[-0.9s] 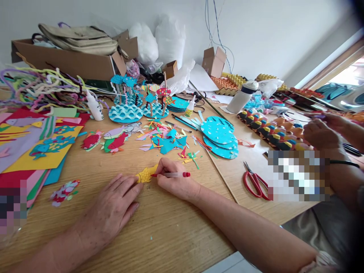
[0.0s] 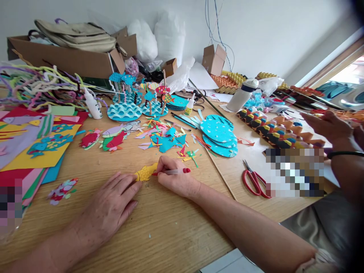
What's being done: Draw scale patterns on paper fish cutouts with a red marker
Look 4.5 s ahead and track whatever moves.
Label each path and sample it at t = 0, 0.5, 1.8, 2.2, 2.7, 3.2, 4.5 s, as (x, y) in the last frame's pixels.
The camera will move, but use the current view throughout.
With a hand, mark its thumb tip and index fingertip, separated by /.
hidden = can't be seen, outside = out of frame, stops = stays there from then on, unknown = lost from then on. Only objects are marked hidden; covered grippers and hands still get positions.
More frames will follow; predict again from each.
left hand: (134, 197)/(143, 185) (137, 196)/(148, 184) (143, 192)/(151, 178) stops

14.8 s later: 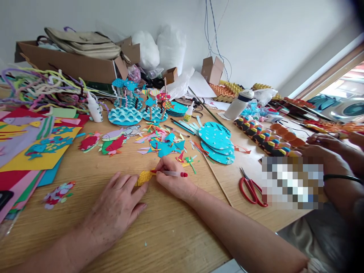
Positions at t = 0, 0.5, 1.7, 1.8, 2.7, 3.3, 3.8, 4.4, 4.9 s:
red marker pen: (169, 173) (169, 173) (171, 172) (171, 172) (170, 173) (170, 173) (171, 174) (178, 164) (165, 169)
left hand: (140, 198)/(148, 185) (140, 199)/(148, 185) (141, 198)/(148, 185) (141, 197)/(148, 184) (143, 196)/(150, 181) (144, 195)/(150, 180) (144, 196)/(150, 181) (139, 188)/(144, 174) (127, 184)/(131, 177)
right hand: (159, 175)/(158, 173) (158, 175)/(158, 174) (160, 174)/(160, 173) (159, 174)/(160, 173) (159, 174)/(159, 174) (159, 176)/(159, 174) (159, 177)/(160, 176) (163, 157)/(161, 158) (158, 175)/(152, 165)

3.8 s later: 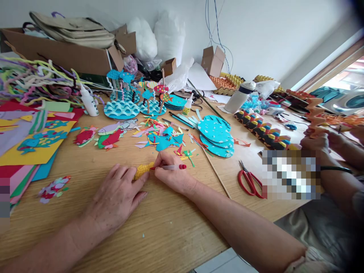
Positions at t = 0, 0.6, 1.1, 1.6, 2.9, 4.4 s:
red marker pen: (169, 168) (176, 157) (163, 163) (160, 164) (167, 157) (171, 142)
yellow paper fish cutout: (142, 170) (144, 171) (140, 172) (139, 171) (144, 170) (136, 156)
left hand: (142, 189)/(148, 175) (137, 182)/(142, 168) (124, 178)/(128, 171) (124, 174)/(131, 169) (137, 155)/(137, 153) (135, 160)/(135, 157)
right hand: (156, 171)/(157, 170) (160, 150)/(158, 151) (156, 168)/(150, 159) (156, 169)/(149, 160) (156, 161)/(155, 152) (151, 148)/(153, 142)

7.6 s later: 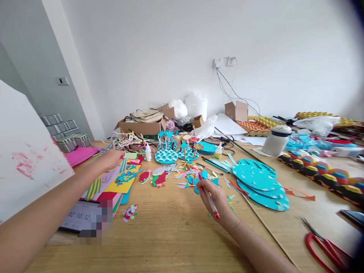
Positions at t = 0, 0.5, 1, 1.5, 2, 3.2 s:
red marker pen: (210, 199) (206, 200) (205, 201) (203, 201) (199, 203) (197, 205)
left hand: (125, 161)/(124, 157) (156, 172)/(155, 168) unknown
right hand: (201, 186)/(196, 189) (198, 190)/(194, 193) (198, 193)/(192, 195) (197, 195)/(191, 194) (197, 201)/(187, 194) (199, 205)/(186, 193)

